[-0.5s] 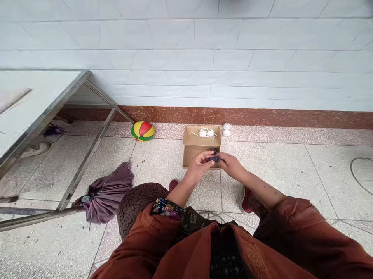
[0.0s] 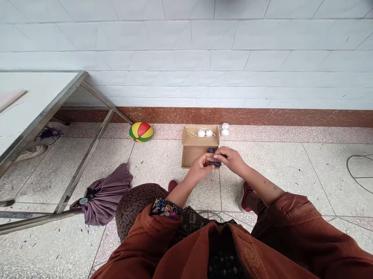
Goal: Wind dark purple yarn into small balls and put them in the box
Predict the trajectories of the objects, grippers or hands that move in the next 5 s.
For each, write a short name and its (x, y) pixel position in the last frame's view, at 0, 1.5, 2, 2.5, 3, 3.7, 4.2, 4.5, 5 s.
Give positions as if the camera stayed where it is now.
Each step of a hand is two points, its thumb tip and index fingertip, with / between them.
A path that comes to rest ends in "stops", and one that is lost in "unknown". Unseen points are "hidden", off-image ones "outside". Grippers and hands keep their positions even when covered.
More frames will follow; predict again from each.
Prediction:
dark purple yarn bundle: (215, 164) (214, 141) (225, 147) (219, 140) (221, 139) (215, 143) (214, 142) (222, 146) (222, 151)
left hand: (218, 167)/(216, 158) (217, 138)/(214, 140) (225, 151)/(228, 147) (219, 144)/(216, 141) (221, 142)/(217, 139) (213, 147)/(212, 143) (212, 147)/(210, 144) (219, 148)/(216, 144) (220, 153)/(218, 150)
right hand: (214, 155)/(214, 158) (219, 149)/(216, 147) (225, 141)/(226, 144) (220, 152)/(219, 154) (222, 150)/(219, 153) (218, 150)/(216, 152) (214, 153)/(212, 156) (220, 142)/(220, 146) (222, 140)/(222, 144)

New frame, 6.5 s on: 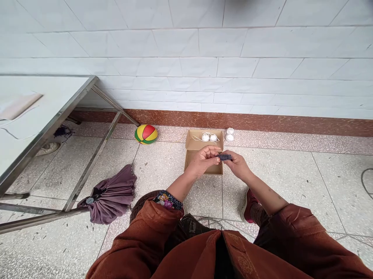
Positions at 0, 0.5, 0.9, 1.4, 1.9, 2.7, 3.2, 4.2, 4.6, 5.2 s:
dark purple yarn bundle: (224, 157) (222, 153) (219, 154) (212, 151) (226, 164) (218, 160) (221, 159) (219, 164) (220, 158) (224, 161)
left hand: (221, 159)/(220, 151) (222, 158)/(218, 156) (222, 161)/(220, 156) (217, 155)/(213, 153) (227, 170)/(225, 167) (220, 165)/(220, 161) (220, 163)/(219, 160) (220, 168)/(218, 163) (219, 161)/(217, 157) (223, 164)/(219, 159)
right hand: (221, 158)/(219, 159) (220, 157)/(220, 161) (220, 160)/(221, 164) (220, 168)/(218, 171) (226, 156)/(226, 159) (222, 165)/(222, 167) (222, 162)/(222, 166) (223, 162)/(223, 164) (219, 166)/(219, 170) (221, 159)/(222, 165)

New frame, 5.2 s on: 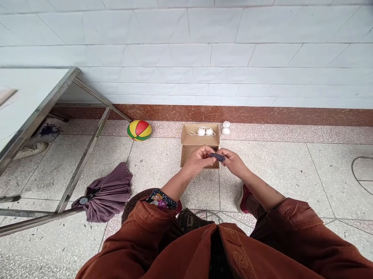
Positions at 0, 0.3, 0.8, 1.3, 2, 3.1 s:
dark purple yarn bundle: (219, 157) (212, 152) (217, 152) (226, 162) (227, 152) (197, 173)
left hand: (217, 160)/(214, 155) (211, 154)/(208, 151) (215, 155)/(212, 152) (225, 164)/(223, 160) (225, 154)/(222, 151) (197, 174)/(195, 172)
right hand: (216, 154)/(217, 160) (212, 166)/(213, 170) (215, 155)/(215, 160) (223, 149)/(222, 152) (227, 146)/(226, 148) (190, 157)/(195, 159)

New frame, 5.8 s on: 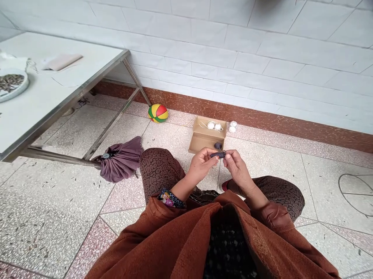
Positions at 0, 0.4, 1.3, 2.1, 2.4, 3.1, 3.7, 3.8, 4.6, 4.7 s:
dark purple yarn bundle: (219, 155) (219, 162) (223, 143) (219, 151) (227, 159) (228, 160) (224, 162) (224, 160) (223, 157) (221, 155)
left hand: (220, 158)/(217, 155) (224, 166)/(219, 162) (224, 149)/(217, 145) (224, 155)/(216, 152) (230, 163)/(227, 157) (230, 164)/(225, 159) (228, 165)/(224, 160) (227, 164)/(222, 158) (224, 162)/(218, 156) (222, 161)/(215, 154)

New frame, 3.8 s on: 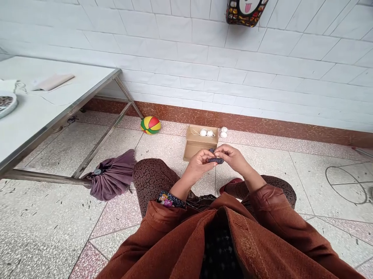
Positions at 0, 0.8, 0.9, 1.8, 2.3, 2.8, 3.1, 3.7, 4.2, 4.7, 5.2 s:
dark purple yarn bundle: (216, 160) (215, 158) (213, 157) (209, 158) (212, 158) (217, 161) (212, 159) (213, 160) (211, 158) (216, 163) (210, 149)
left hand: (218, 164)/(213, 159) (216, 162)/(210, 157) (214, 161)/(208, 156) (211, 163)/(208, 152) (213, 162)/(209, 152) (218, 166)/(217, 155) (214, 163)/(213, 155) (214, 164)/(214, 156) (212, 161)/(212, 156) (217, 165)/(215, 158) (214, 153)/(210, 149)
right hand: (216, 153)/(215, 156) (214, 156)/(213, 160) (213, 162)/(212, 165) (215, 170)/(214, 173) (214, 167)/(213, 170) (218, 158)/(217, 162) (215, 169)/(214, 172) (215, 170)/(214, 173) (214, 167)/(213, 170) (216, 152)/(215, 156) (212, 157)/(211, 159)

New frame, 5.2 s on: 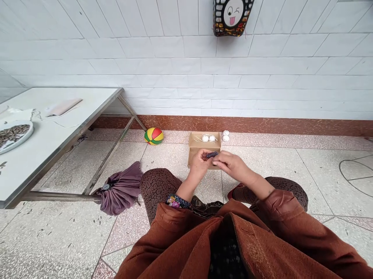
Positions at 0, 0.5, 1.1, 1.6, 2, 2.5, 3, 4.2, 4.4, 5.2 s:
dark purple yarn bundle: (211, 155) (214, 152) (222, 161) (214, 156) (222, 164) (209, 158) (208, 157) (218, 165) (210, 162) (213, 164)
left hand: (216, 158)/(211, 154) (217, 156)/(212, 152) (222, 163)/(219, 159) (215, 159)/(211, 156) (220, 166)/(215, 163) (211, 162)/(205, 159) (209, 161)/(204, 159) (216, 169)/(211, 164) (211, 166)/(205, 158) (211, 169)/(208, 162)
right hand: (214, 163)/(213, 165) (214, 162)/(214, 165) (219, 153)/(219, 156) (214, 166)/(213, 169) (216, 154)/(217, 156) (211, 169)/(211, 172) (207, 176)/(206, 179) (216, 169)/(215, 173) (211, 179)/(209, 181) (216, 172)/(214, 173)

